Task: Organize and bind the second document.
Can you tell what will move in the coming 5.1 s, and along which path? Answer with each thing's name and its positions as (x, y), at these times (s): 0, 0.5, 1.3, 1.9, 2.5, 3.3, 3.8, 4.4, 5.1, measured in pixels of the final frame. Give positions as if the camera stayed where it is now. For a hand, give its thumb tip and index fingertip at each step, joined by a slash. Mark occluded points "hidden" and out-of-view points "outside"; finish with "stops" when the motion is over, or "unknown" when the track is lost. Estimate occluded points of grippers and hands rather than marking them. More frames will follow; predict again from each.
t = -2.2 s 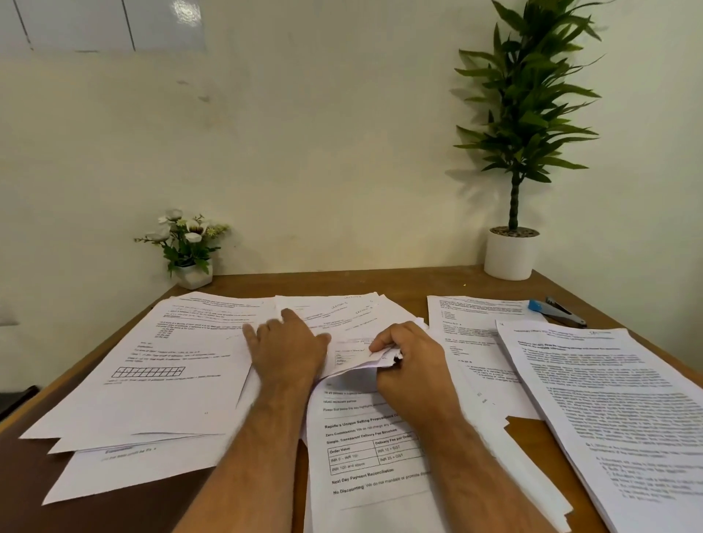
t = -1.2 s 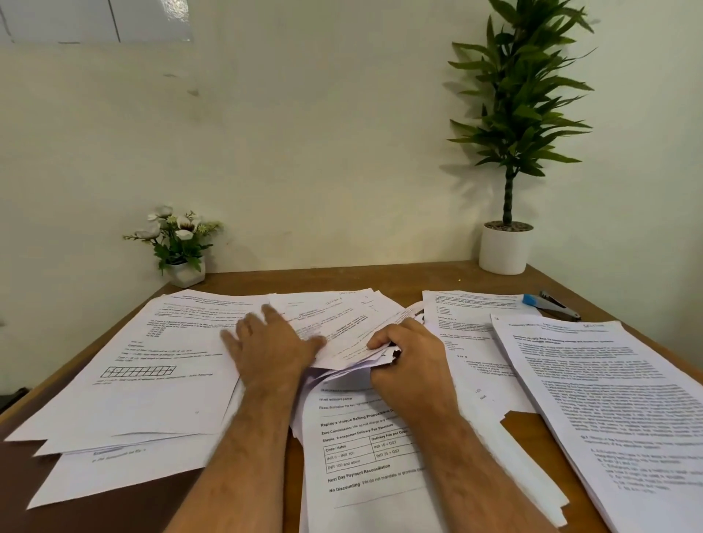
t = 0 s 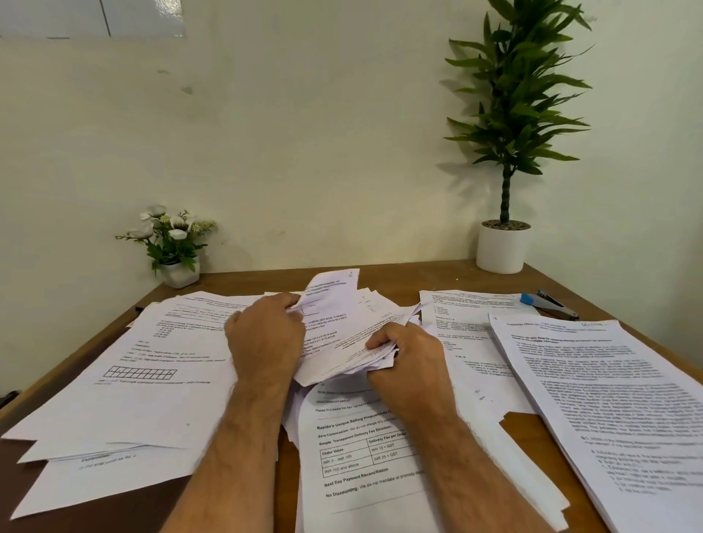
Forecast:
stack of printed papers with a table on the top page: (371, 442) (371, 442) (373, 440) (371, 440) (370, 440) (370, 439) (368, 424) (366, 304) (358, 432)
printed sheet with handwritten notes: hidden hidden hidden (335, 316) (348, 301) (305, 270) (291, 181) (306, 89) (346, 319)
left hand: (297, 305)/(290, 292) (306, 304)/(316, 306) (315, 333)/(317, 324) (324, 327)/(291, 321) (316, 319)/(303, 320) (239, 268)/(243, 282) (171, 132)/(181, 123) outside (314, 303)/(325, 302)
right hand: (372, 368)/(367, 345) (371, 364)/(370, 351) (372, 367)/(371, 353) (370, 366)/(370, 353) (370, 368)/(371, 353) (370, 367)/(371, 353) (382, 341)/(406, 271) (455, 120)/(456, 84) (351, 358)/(345, 345)

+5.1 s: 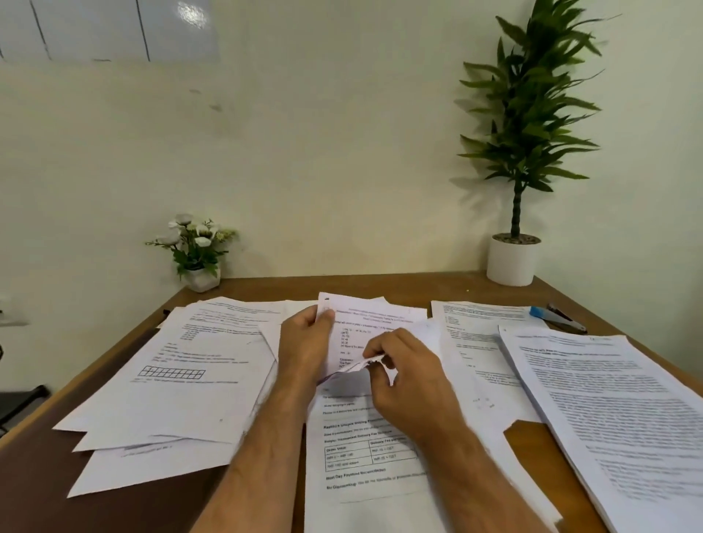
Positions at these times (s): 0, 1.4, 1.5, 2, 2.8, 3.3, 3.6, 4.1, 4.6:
stack of printed papers with a table on the top page: (373, 434) (379, 443) (377, 440) (378, 440) (378, 439) (378, 438) (379, 439) (378, 438) (381, 358)
printed sheet with bold text: hidden hidden hidden hidden (356, 315) (373, 315) (362, 311) (312, 303) (326, 153)
left hand: (332, 311)/(343, 311) (337, 319)/(339, 321) (332, 331)/(310, 320) (307, 345)/(270, 319) (330, 306)/(317, 299) (344, 320)/(335, 323) (324, 310)/(321, 316) (271, 289)/(271, 300) (220, 76)/(214, 52)
right hand: (367, 364)/(363, 352) (381, 379)/(386, 361) (378, 381)/(387, 362) (380, 375)/(384, 361) (369, 377)/(377, 355) (372, 378)/(379, 358) (376, 371)/(381, 352) (390, 356)/(381, 340) (436, 265)/(424, 246)

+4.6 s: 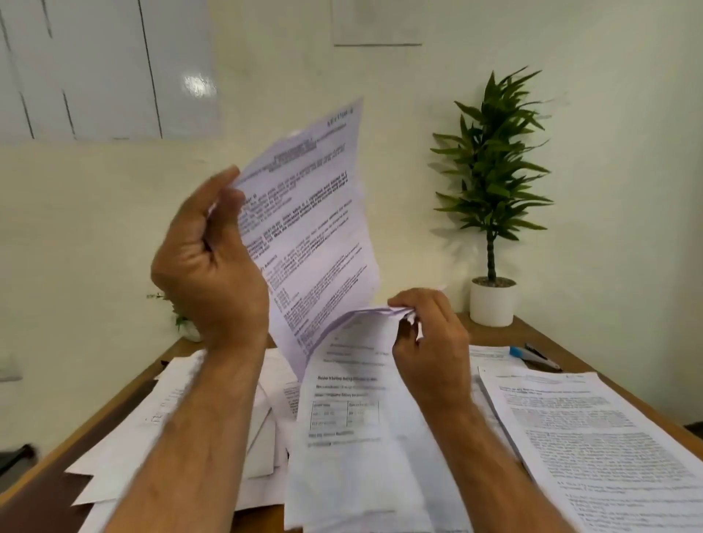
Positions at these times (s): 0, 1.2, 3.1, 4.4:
stack of printed papers with a table on the top page: (362, 401) (403, 491) (408, 492) (403, 476)
printed question sheet: (485, 360) (485, 360) (454, 351) (308, 359)
left hand: (228, 189)/(224, 171) (342, 375)/(365, 371) (411, 342)/(410, 329) (265, 369)/(244, 352)
right hand: (408, 315)/(397, 299) (389, 392)/(387, 378) (389, 385)/(391, 375) (396, 377)/(397, 365)

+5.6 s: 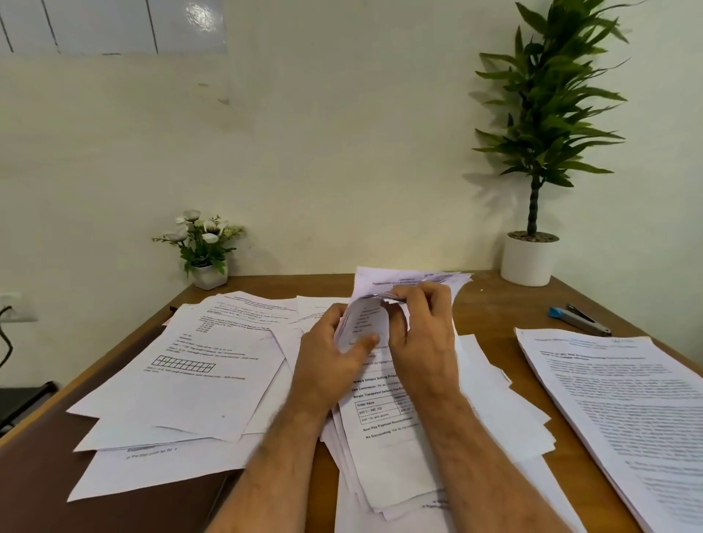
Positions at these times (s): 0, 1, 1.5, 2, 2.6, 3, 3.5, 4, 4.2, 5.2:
stack of printed papers with a table on the top page: (395, 401) (391, 347) (423, 312) (425, 314) (430, 296) (416, 319) (405, 257) (422, 285) (420, 305) (392, 333)
left hand: (379, 326)/(364, 311) (336, 307)/(338, 300) (370, 235)/(360, 235) (356, 144)/(345, 201) (346, 136)/(361, 151) (355, 226)/(351, 233) (343, 220)/(329, 213) (380, 289)/(369, 270) (389, 332)/(374, 313) (303, 300)/(310, 281)
right hand: (392, 304)/(393, 292) (417, 314)/(425, 311) (462, 255)/(481, 242) (489, 203)/(503, 201) (495, 187)/(513, 183) (472, 217)/(483, 210) (474, 258)/(479, 246) (458, 312)/(479, 293) (455, 342)/(476, 326) (428, 296)/(437, 257)

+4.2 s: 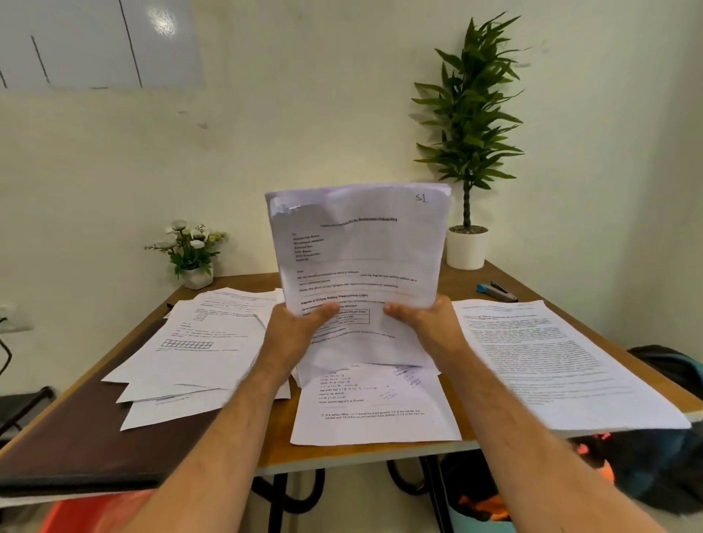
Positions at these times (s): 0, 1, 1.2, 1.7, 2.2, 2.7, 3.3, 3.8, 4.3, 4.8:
stack of printed papers with a table on the top page: (360, 280) (343, 302) (350, 302) (346, 273) (359, 299) (369, 282) (381, 311) (374, 315) (371, 319) (365, 309)
blue and silver stapler: (497, 292) (497, 292) (497, 292) (497, 292) (497, 292) hidden hidden hidden (489, 289) (456, 253)
left hand: (340, 300)/(330, 289) (279, 282)/(284, 270) (291, 284)/(291, 279) (280, 290)/(282, 275) (306, 303)/(307, 293) (317, 316)/(313, 296) (325, 339)/(327, 326) (333, 333)/(325, 323) (335, 333)/(331, 320) (330, 328)/(325, 320)
right hand: (384, 303)/(396, 292) (366, 274)/(373, 248) (372, 278)/(376, 252) (399, 256)/(426, 230) (405, 296)/(415, 283) (420, 281)/(429, 271) (423, 293)/(439, 281) (458, 269)/(468, 276) (497, 292)/(505, 288) (464, 260)/(461, 263)

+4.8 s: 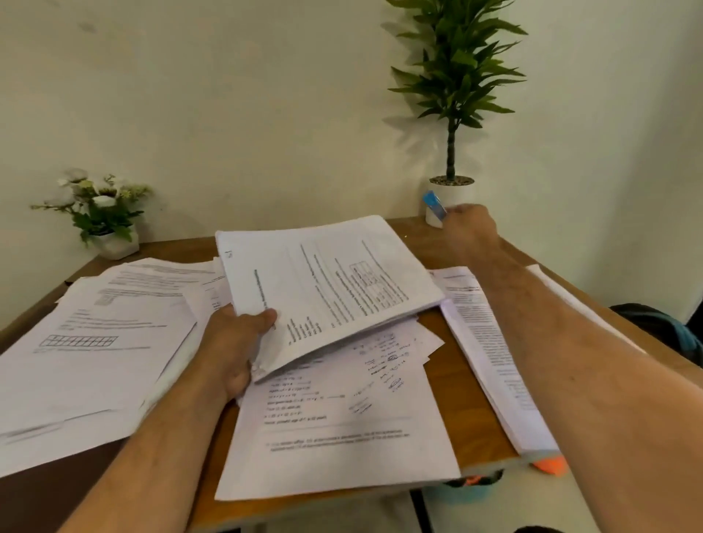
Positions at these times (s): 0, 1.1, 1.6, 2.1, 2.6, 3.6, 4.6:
stack of printed papers with a table on the top page: (324, 286) (275, 237) (281, 242) (273, 240) (276, 241) (280, 253) (403, 243)
blue and silver stapler: (439, 210) (289, 348) (300, 335) (287, 351) (285, 353) (397, 247) hidden
left hand: (278, 313)/(273, 301) (243, 291)/(235, 278) (241, 287)/(224, 269) (239, 289)/(224, 269) (239, 290)/(223, 271) (253, 291)/(243, 276) (272, 233)/(313, 243)
right hand: (451, 220)/(445, 223) (273, 320)/(277, 351) (280, 306)/(285, 334) (257, 324)/(270, 349) (256, 330)/(266, 352) (402, 254)/(408, 253) (499, 232)/(495, 228)

